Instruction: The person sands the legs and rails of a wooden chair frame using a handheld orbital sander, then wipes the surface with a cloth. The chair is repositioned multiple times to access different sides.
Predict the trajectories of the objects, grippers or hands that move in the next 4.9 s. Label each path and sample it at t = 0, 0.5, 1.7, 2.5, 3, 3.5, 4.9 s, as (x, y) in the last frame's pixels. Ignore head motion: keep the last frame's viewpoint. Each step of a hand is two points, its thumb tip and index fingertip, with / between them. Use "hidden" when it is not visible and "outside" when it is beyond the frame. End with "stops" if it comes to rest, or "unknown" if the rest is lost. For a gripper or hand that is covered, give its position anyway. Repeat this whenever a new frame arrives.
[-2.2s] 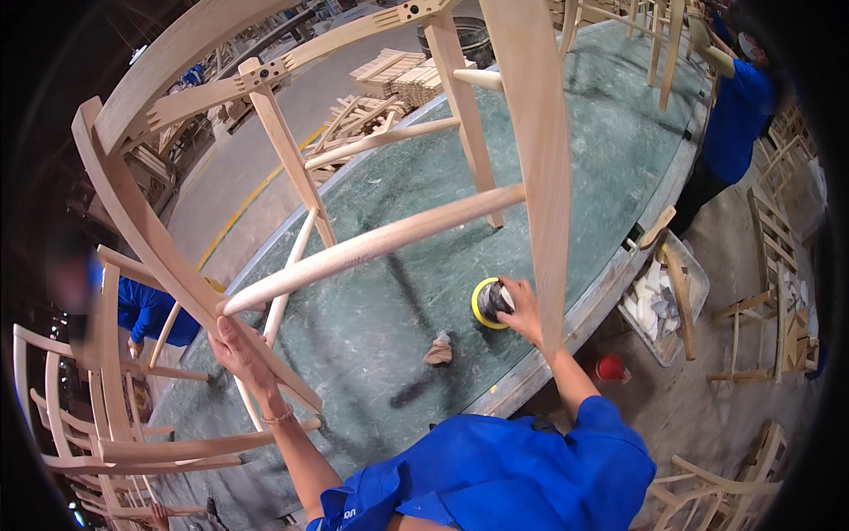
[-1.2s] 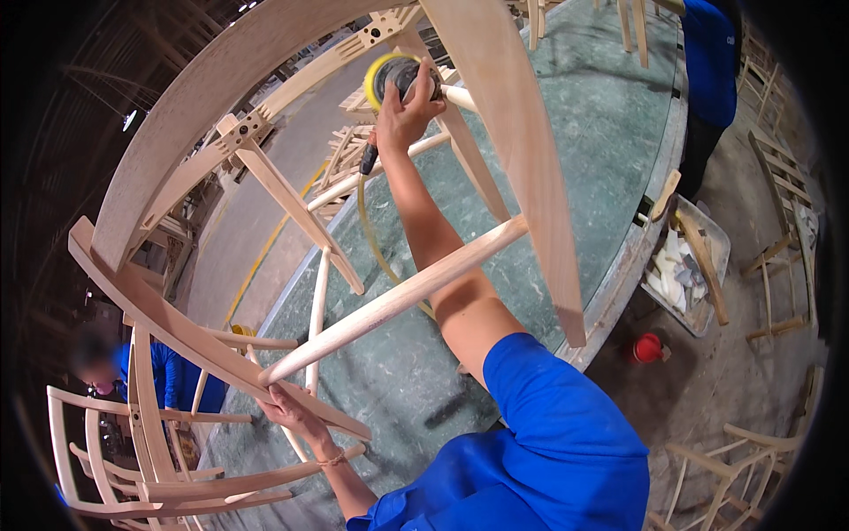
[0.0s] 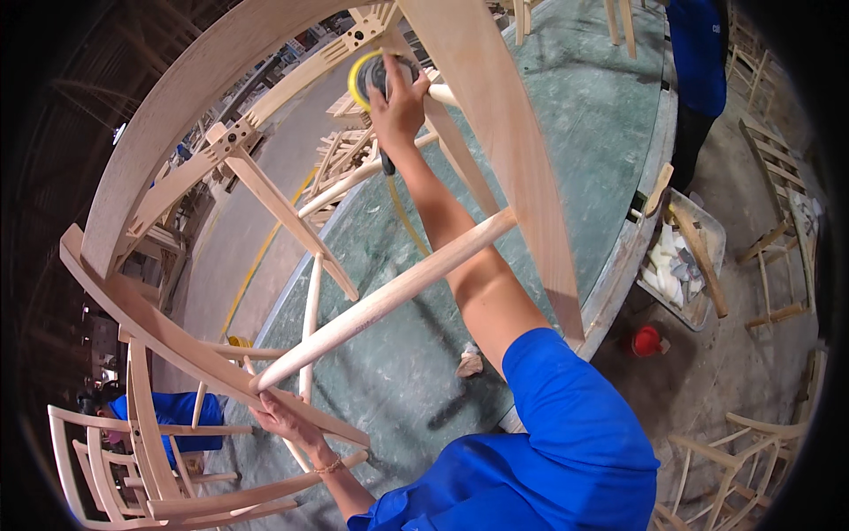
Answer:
wooden chair frame: (329, 206) (329, 204) (330, 174) (316, 168) (312, 156) (295, 155) (487, 175)
orbital sander with yellow pad: (382, 81) (434, 121) (496, 311) (495, 317) (495, 316) (512, 303) (512, 303)
left hand: (259, 394)/(265, 384) (258, 396)/(258, 384) (242, 336)/(241, 336) (245, 296)/(237, 297) (249, 311)/(244, 308) (269, 331)/(259, 330) (324, 351)/(329, 335)
right hand: (368, 88)/(387, 50) (424, 129)/(441, 105) (502, 320)/(493, 285) (500, 317)/(494, 283) (503, 316)/(497, 281) (433, 373)/(424, 334) (633, 425)/(641, 412)

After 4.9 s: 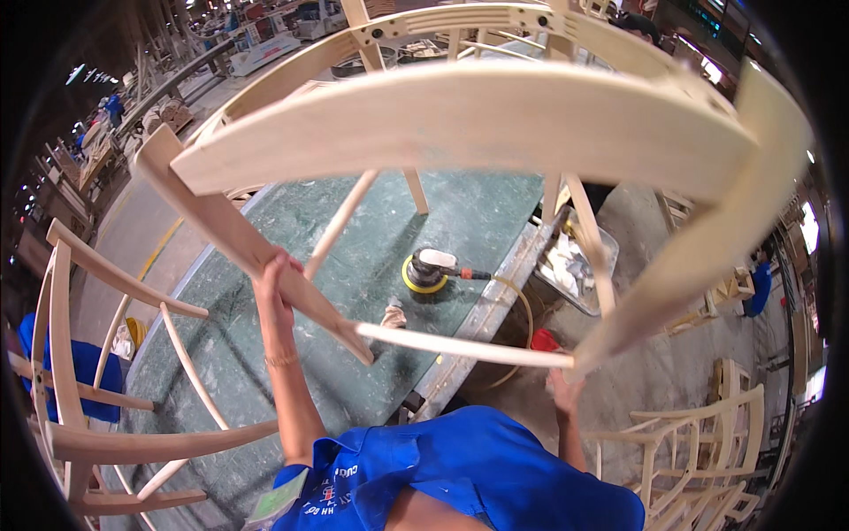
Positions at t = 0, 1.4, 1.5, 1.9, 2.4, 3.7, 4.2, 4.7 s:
wooden chair frame: (444, 133) (407, 132) (382, 130) (371, 125) (369, 109) (376, 68) (375, 70) (398, 87)
left hand: (278, 254)/(280, 248) (217, 146)/(221, 151) (225, 135)/(230, 152) (243, 116)/(246, 143) (248, 98)/(250, 122) (242, 99)/(252, 123) (223, 115)/(253, 138) (307, 341)/(298, 328)
right hand: (550, 365)/(555, 356) (543, 248)/(540, 248) (547, 246)/(546, 244) (552, 237)/(550, 238) (569, 227)/(551, 226) (547, 240)/(564, 232) (549, 249)/(564, 244) (538, 315)/(549, 310)

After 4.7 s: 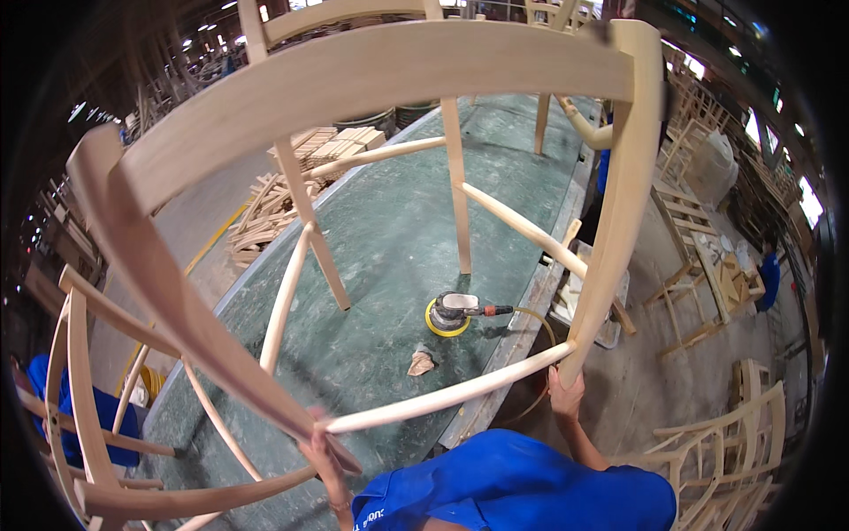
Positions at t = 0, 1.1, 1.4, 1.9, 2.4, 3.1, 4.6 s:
wooden chair frame: (385, 146) (443, 96) (431, 93) (302, 163) stops
orbital sander with yellow pad: (450, 313) (450, 313) (451, 311) (453, 308) (433, 330) (399, 366) (399, 366)
left hand: (314, 427)/(305, 409) (430, 242)/(411, 253) (433, 241)/(409, 241) (601, 459)/(624, 315) outside/(534, 527) outside outside
right hand: (551, 369)/(563, 361) (470, 324)/(471, 301) (468, 333)/(465, 296) (465, 311)/(449, 280) (439, 345)/(426, 310) (339, 430)/(318, 404) (306, 379)/(324, 378)

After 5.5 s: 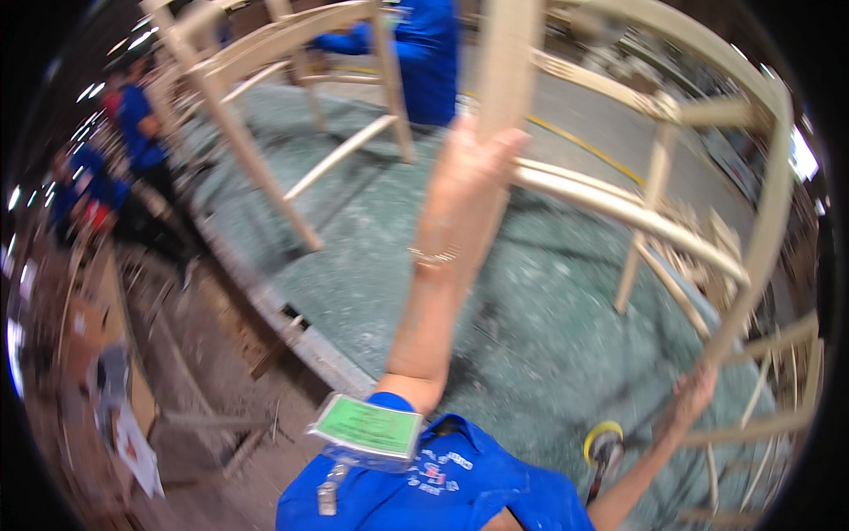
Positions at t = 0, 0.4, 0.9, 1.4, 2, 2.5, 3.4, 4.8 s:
wooden chair frame: (624, 159) (623, 153) (622, 151) (620, 148) (615, 134) (614, 136) (611, 141) (629, 138)
orbital sander with yellow pad: (604, 445) (604, 445) (591, 440) (675, 287) (620, 254) (621, 255) (657, 271) (804, 204)
left hand: (522, 134)/(509, 125) (530, 125)/(506, 131) (528, 127)/(500, 139) (523, 142)/(495, 145) (522, 140)/(502, 142) (518, 137)/(499, 142) (516, 133)/(494, 138) (521, 171)/(500, 166)
right hand: (706, 370)/(700, 364) (632, 426)/(648, 427) (594, 442)/(624, 429) (637, 327)/(687, 278) (580, 292)/(593, 268) (578, 300)/(607, 264) (611, 302)/(645, 273) unknown

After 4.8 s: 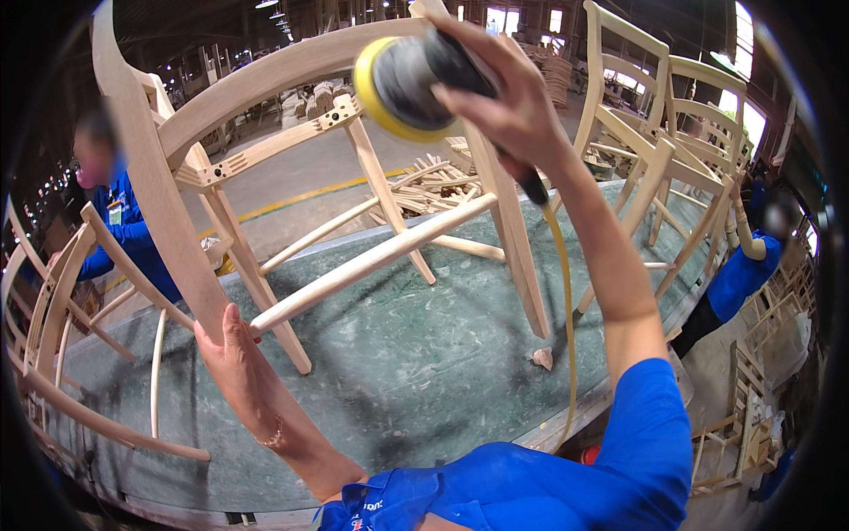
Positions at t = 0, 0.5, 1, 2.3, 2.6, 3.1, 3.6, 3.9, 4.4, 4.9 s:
wooden chair frame: (305, 179) (306, 177) (308, 176) (294, 189) (292, 185) (290, 182) (340, 205) (402, 216) (430, 218) (358, 240)
orbital sander with yellow pad: (418, 85) (398, 49) (405, 69) (267, 98) (225, 119) (442, 217) (492, 422) (492, 420) (494, 419) (493, 413)
left hand: (227, 301)/(222, 304) (232, 310)/(225, 312) (230, 306)/(224, 309) (227, 298)/(223, 302) (229, 301)/(223, 305) (242, 340)/(228, 338) (250, 355)/(191, 352) (288, 84)/(255, 72) (344, 127)/(294, 173) (203, 115)/(182, 117)
right hand: (448, 103)/(438, 27) (419, 47)/outside (435, 80)/(423, 16) (287, 93)/(260, 46) (223, 141)/(189, 101) (453, 259)/(455, 151) (486, 434)/(481, 401) (484, 433)/(482, 402) (484, 435)/(481, 404) (475, 430)/(472, 397)

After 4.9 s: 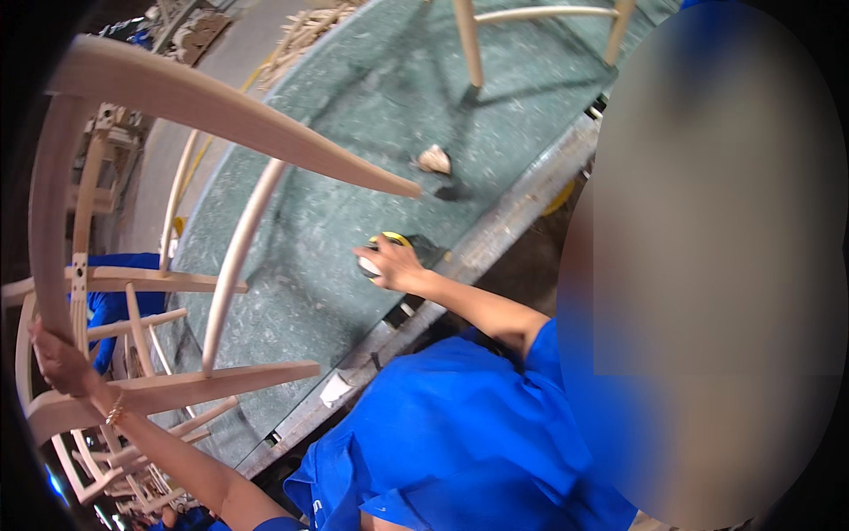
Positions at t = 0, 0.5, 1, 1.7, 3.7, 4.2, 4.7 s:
wooden chair frame: (146, 226) (141, 234) (143, 235) (113, 247) hidden hidden (167, 238)
crumpled beige cloth: (434, 161) (435, 159) (449, 173) (198, 49) (494, 177) (506, 191) (506, 191)
left hand: (37, 326)/(39, 317) (33, 313)/(34, 316) (37, 308)/(36, 299) (42, 313)/(48, 306) unknown
right hand: (377, 282)/(355, 250) (422, 183)/(419, 169) (433, 163)/(433, 151) (130, 85)/(138, 64) (481, 181)/(507, 162) (596, 185)/(601, 176) (601, 184)/(601, 179)

